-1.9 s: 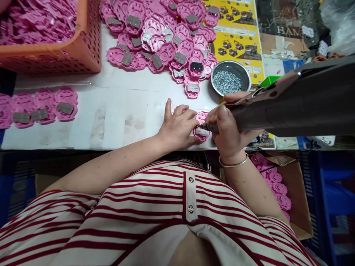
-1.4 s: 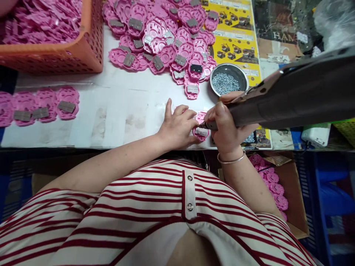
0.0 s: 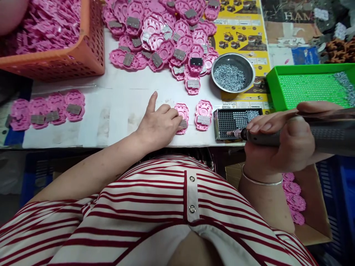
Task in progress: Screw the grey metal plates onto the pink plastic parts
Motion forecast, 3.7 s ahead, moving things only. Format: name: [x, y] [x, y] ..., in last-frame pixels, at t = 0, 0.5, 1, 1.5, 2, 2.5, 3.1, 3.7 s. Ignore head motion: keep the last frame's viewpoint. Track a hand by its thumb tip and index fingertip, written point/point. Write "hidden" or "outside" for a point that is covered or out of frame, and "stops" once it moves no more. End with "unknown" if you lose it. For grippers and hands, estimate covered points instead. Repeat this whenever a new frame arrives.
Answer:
grey electric screwdriver: [302, 136] [322, 138] [314, 141] [302, 139] [334, 128] [334, 126] [331, 124] [305, 130]
pink plastic part with metal plate: [181, 118] [181, 118] [180, 119] [181, 118] [199, 126] [200, 127] stops
left hand: [181, 121]/[183, 121] [206, 125]/[212, 116] [180, 107]/[179, 103] [177, 123]/[181, 121] [193, 130]/[197, 128] [195, 132]/[195, 131] [195, 132]/[196, 130] [196, 130]/[199, 130]
right hand: [296, 118]/[304, 108] [301, 122]/[317, 112] [312, 121]/[326, 115] [307, 121]/[317, 114] [313, 109]/[330, 99] [297, 109]/[310, 99] [293, 112]/[312, 103] [253, 114]/[254, 100]

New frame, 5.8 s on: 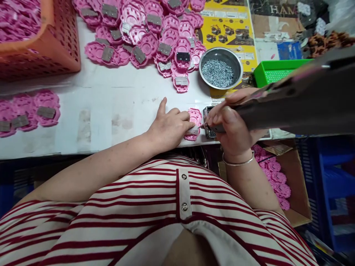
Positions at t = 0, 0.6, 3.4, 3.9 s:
grey electric screwdriver: [286, 107] [314, 115] [280, 139] [276, 132]
left hand: [183, 127]/[190, 129] [183, 128]/[190, 128] [201, 133]/[200, 134] [189, 134]/[186, 135]
right hand: [219, 110]/[218, 96] [277, 105]/[284, 93] unknown

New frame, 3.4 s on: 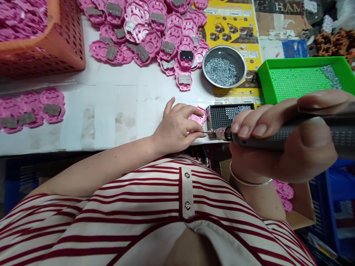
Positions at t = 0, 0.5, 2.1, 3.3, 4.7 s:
grey electric screwdriver: [288, 135] [283, 129] [279, 118] [277, 119] [270, 111]
left hand: [203, 132]/[203, 133] [192, 133]/[188, 133] [194, 129]/[194, 131] [190, 131]/[187, 131] [194, 133]/[191, 133]

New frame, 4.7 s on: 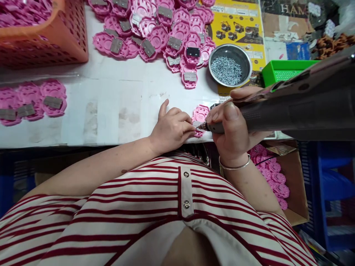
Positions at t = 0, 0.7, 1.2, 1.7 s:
grey electric screwdriver: [283, 111] [284, 116] [285, 120] [285, 124]

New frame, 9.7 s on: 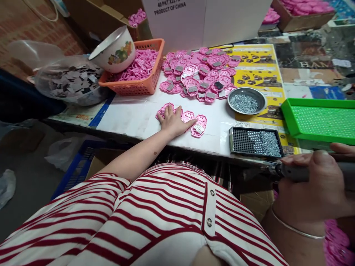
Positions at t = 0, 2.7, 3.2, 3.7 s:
grey electric screwdriver: [302, 173] hidden [328, 156] [307, 155]
pink plastic part with metal plate: [199, 126] [216, 144] stops
pink plastic part with metal plate: [187, 118] [202, 124] stops
pink plastic part with metal plate: [170, 109] [187, 124] stops
pink plastic part with metal plate: [161, 114] [176, 120] stops
left hand: [196, 119]/[179, 106] [218, 147]/[219, 146] stops

